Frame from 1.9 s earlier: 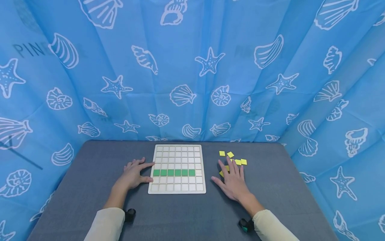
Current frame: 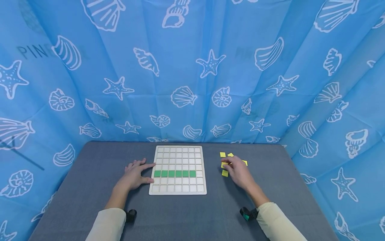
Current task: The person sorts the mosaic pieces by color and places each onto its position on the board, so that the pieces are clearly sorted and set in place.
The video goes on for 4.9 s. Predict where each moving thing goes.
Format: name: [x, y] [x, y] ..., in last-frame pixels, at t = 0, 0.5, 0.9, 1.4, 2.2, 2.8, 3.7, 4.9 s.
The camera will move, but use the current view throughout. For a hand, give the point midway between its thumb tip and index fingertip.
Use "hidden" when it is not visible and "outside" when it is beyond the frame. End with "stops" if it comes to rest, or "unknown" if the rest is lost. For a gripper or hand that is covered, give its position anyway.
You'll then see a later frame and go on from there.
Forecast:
yellow square mosaic tile: [224, 165] [213, 165] [202, 166] [190, 171] [171, 175] [159, 180] stops
right hand: [226, 163] [216, 164] [206, 165] [193, 169] [175, 174] [163, 178] [160, 182] [172, 167]

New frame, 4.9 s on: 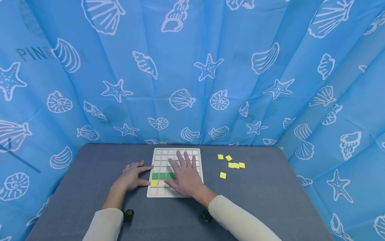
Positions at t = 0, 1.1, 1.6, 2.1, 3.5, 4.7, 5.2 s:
yellow square mosaic tile: [223, 175] [223, 175] [223, 175] [223, 175] [219, 176] [197, 172] [183, 176]
right hand: [170, 170] [193, 166] [205, 167] [217, 169] [224, 176] [201, 171] [188, 175]

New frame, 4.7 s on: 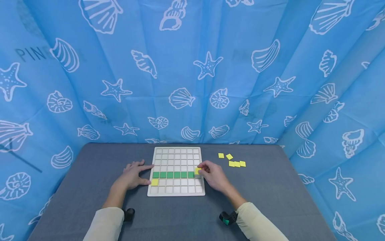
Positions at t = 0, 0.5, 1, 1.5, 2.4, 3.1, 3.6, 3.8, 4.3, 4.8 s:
yellow square mosaic tile: [197, 171] [183, 175] [172, 179] [164, 182] stops
right hand: [202, 170] [188, 174] [176, 179] [169, 181] [166, 182] [171, 173] [179, 166] [182, 165] [192, 161] [204, 157]

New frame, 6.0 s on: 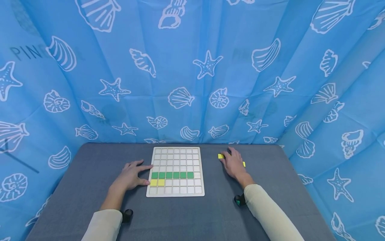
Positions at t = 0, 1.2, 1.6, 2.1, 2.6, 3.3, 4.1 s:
yellow square mosaic tile: [221, 156] [217, 157] [211, 160] [202, 165] [191, 169] [176, 177] [168, 182]
right hand: [225, 156] [221, 157] [216, 158] [206, 164] [195, 169] [180, 176] [173, 180]

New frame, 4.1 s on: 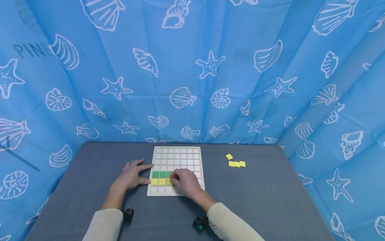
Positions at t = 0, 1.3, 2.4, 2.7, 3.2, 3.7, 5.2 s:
right hand: [174, 180] [176, 174] [202, 161] [210, 158] [222, 156] [230, 156] [230, 158]

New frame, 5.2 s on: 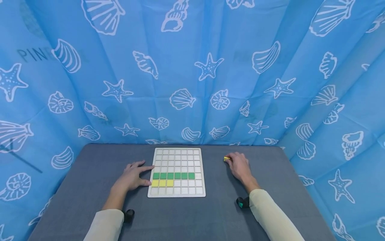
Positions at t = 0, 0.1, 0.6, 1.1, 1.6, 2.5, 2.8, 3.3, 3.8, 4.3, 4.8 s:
yellow square mosaic tile: [226, 159] [226, 158] [220, 163] [211, 168] [202, 173] [184, 179] [179, 181] [177, 183] stops
right hand: [230, 159] [229, 159] [224, 161] [215, 169] [206, 171] [188, 177] [184, 179] [181, 181] [181, 182] [183, 174] [192, 168]

